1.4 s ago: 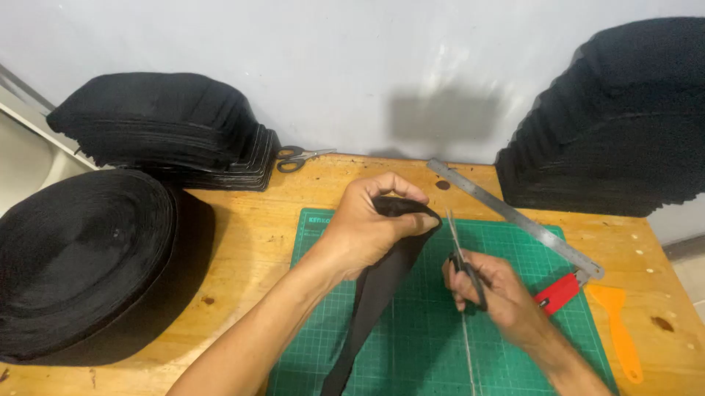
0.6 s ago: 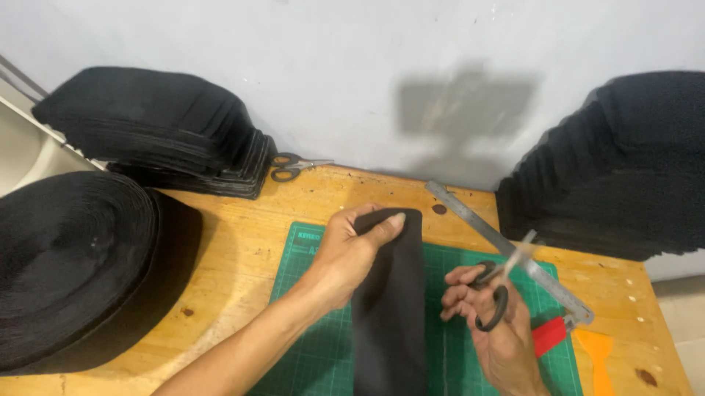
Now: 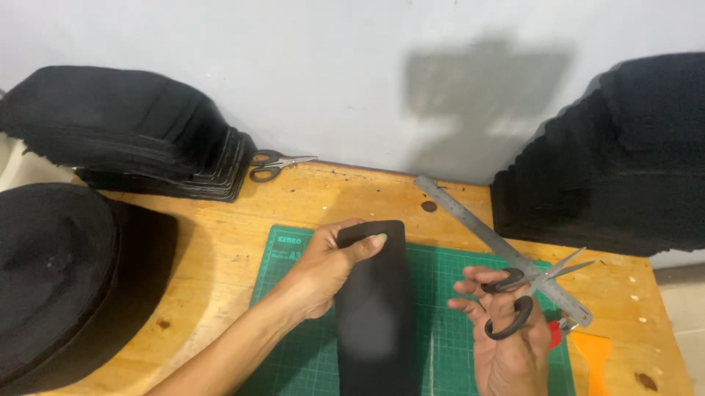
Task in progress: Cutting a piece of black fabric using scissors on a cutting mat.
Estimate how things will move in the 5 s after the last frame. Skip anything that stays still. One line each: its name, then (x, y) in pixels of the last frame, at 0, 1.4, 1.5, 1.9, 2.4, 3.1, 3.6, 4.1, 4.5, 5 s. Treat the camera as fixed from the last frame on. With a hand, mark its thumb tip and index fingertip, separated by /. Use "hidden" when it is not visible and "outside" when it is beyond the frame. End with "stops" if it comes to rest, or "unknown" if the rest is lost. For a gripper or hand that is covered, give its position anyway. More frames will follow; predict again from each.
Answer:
black fabric strip: (374, 308) (339, 314) (330, 316) (323, 323) (323, 325) (317, 330) stops
black-handled scissors: (527, 286) (438, 308) (429, 313) (417, 316) (415, 316) (415, 318) (417, 322) (422, 316) (418, 319) (421, 326)
left hand: (382, 236)/(380, 243) (386, 266)/(384, 251) (382, 264)/(379, 249) (380, 270)/(373, 254) (385, 274)/(375, 259) (385, 276)/(373, 262) (384, 277)/(364, 259) (388, 282)/(367, 261) (387, 295)/(376, 273) (386, 306)/(378, 283)
right hand: (506, 289)/(482, 275) (428, 327)/(424, 334) (421, 334)/(421, 343) (410, 341)/(418, 356) (408, 337)/(411, 350) (412, 336)/(425, 354) (407, 346)/(415, 357) (410, 338)/(428, 356) (407, 342)/(441, 353) (409, 346)/(447, 352)

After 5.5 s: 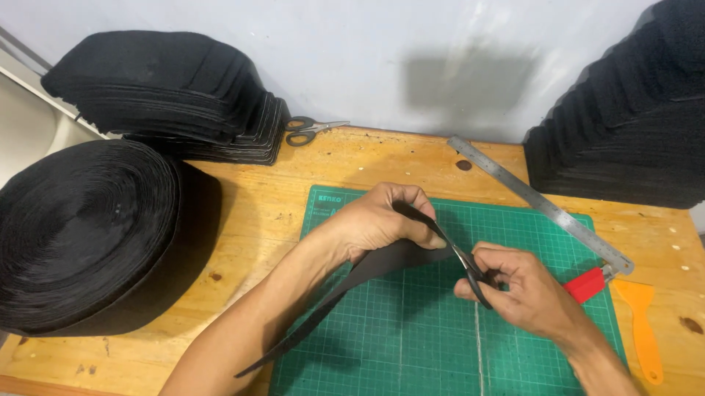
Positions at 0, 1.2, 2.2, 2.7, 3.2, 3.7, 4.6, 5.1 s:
black fabric strip: (370, 268) (425, 276) (452, 275) (448, 277) (445, 275) (446, 276) (441, 273) (447, 279)
black-handled scissors: (466, 265) (485, 246) (481, 256) (479, 258) (475, 255) (477, 257) (473, 252) (483, 253)
left hand: (436, 244)/(429, 222) (457, 195)/(449, 180) (470, 204)/(423, 218) (466, 204)/(421, 215) (463, 203)/(418, 214) (466, 203)/(417, 216) (461, 200)/(415, 211) (469, 206)/(420, 217)
right hand: (453, 286)/(491, 295) (471, 261)/(467, 270) (466, 269)/(474, 289) (468, 267)/(483, 291) (466, 262)/(473, 292) (466, 268)/(475, 294) (463, 264)/(469, 287) (472, 267)/(473, 285)

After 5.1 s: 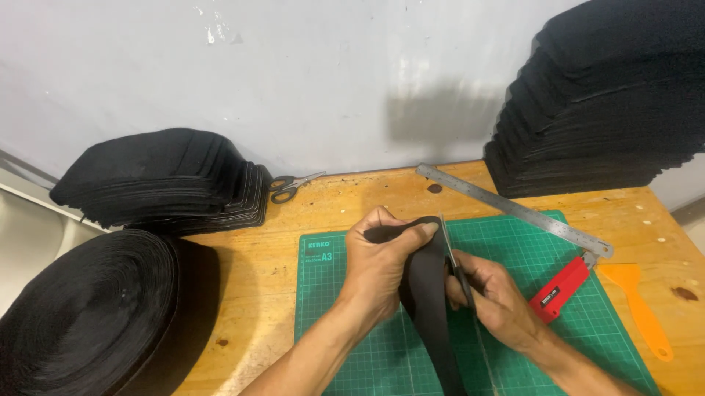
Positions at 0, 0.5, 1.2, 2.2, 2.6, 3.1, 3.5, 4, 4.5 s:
black fabric strip: (426, 295) (426, 294) (402, 325) (387, 309) (394, 285) (385, 288) (384, 293) (387, 295) (404, 309)
black-handled scissors: (455, 264) (453, 258) (467, 249) (479, 237) (485, 234) (452, 261) (449, 262) (448, 264) (460, 273)
left hand: (430, 224)/(390, 242) (429, 225)/(396, 240) (442, 282)/(424, 254) (464, 281)/(427, 272) (422, 236)/(431, 228) (419, 228)/(423, 233) (419, 228)/(423, 235) (423, 231)/(427, 235) (439, 240)/(440, 250)
right hand: (446, 279)/(455, 295) (447, 268)/(458, 296) (455, 269)/(471, 257) (461, 257)/(477, 248) (478, 255)/(471, 256) (448, 283)/(444, 284) (445, 287)/(450, 295) (444, 287)/(446, 294) (454, 297)/(452, 292)

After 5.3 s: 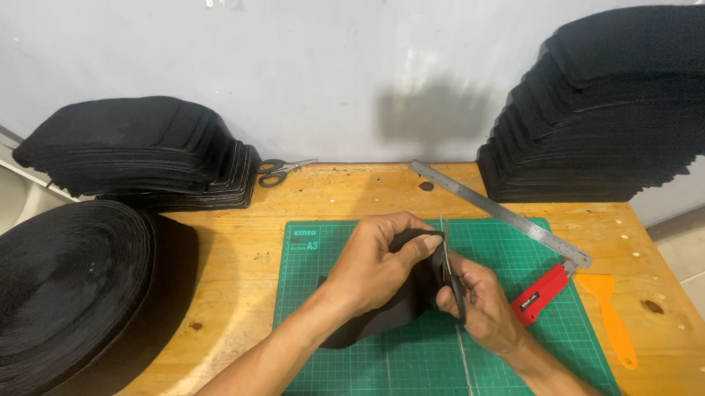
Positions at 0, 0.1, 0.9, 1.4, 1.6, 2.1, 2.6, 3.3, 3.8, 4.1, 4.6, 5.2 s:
black fabric strip: (397, 308) (391, 302) (377, 298) (372, 299) (370, 300) (362, 298) (366, 293) (377, 288) stops
left hand: (436, 238)/(436, 249) (436, 238)/(436, 249) (428, 237)/(433, 248) (423, 240)/(429, 246) (417, 242)/(425, 245) (413, 243)/(413, 254) (412, 240)/(413, 247) (420, 236)/(422, 240) (418, 240)/(424, 238) (419, 242)/(425, 241) stops
right hand: (440, 290)/(417, 275) (440, 290)/(418, 276) (436, 291)/(421, 284) (433, 295)/(440, 302) (431, 295)/(438, 304) (429, 300)/(443, 306) (458, 282)/(435, 282) (448, 291)/(440, 296) (437, 295)/(442, 300) (436, 293)/(439, 299) (435, 295)/(442, 302) (437, 298)/(438, 305)

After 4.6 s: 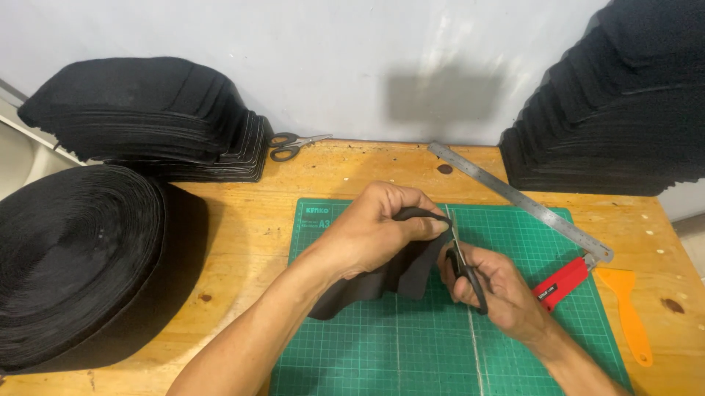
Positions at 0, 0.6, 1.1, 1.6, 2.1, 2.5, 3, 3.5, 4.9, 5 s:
black fabric strip: (393, 273) (393, 272) (390, 269) (391, 269) (386, 266) (385, 269) (387, 269) (389, 272) (371, 269) (370, 268)
left hand: (442, 225)/(445, 231) (440, 225)/(442, 229) (438, 224)/(443, 226) (436, 224)/(440, 228) (433, 219)/(435, 226) (431, 219)/(433, 228) (435, 215)/(434, 228) (438, 223)/(441, 230) (428, 224)/(425, 235) (428, 223)/(422, 237)
right hand: (456, 283)/(460, 290) (459, 286)/(455, 293) (447, 280)/(448, 284) (444, 278)/(449, 284) (445, 281)/(444, 291) (442, 278)/(444, 290) (444, 279)/(445, 288) (452, 281)/(448, 288) (453, 277)/(462, 292) (463, 278)/(469, 293)

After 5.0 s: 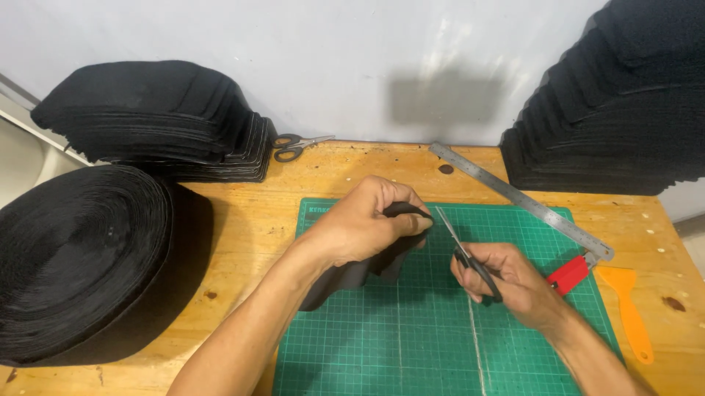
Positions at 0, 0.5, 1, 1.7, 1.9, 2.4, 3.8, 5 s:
black fabric strip: (372, 265) (398, 268) (399, 267) (398, 268) (398, 266) (396, 267) (387, 269) (406, 266)
left hand: (429, 221)/(423, 235) (446, 214)/(447, 221) (446, 214)/(448, 219) (447, 213)/(449, 218) (446, 212)/(449, 216) (449, 215)/(449, 224) (444, 217)/(445, 225) (448, 204)/(442, 211)
right hand: (463, 275)/(469, 290) (462, 274)/(463, 285) (458, 274)/(457, 286) (452, 274)/(453, 284) (453, 272)/(454, 285) (463, 277)/(460, 287) (458, 276)/(470, 291) (460, 266)/(452, 268)

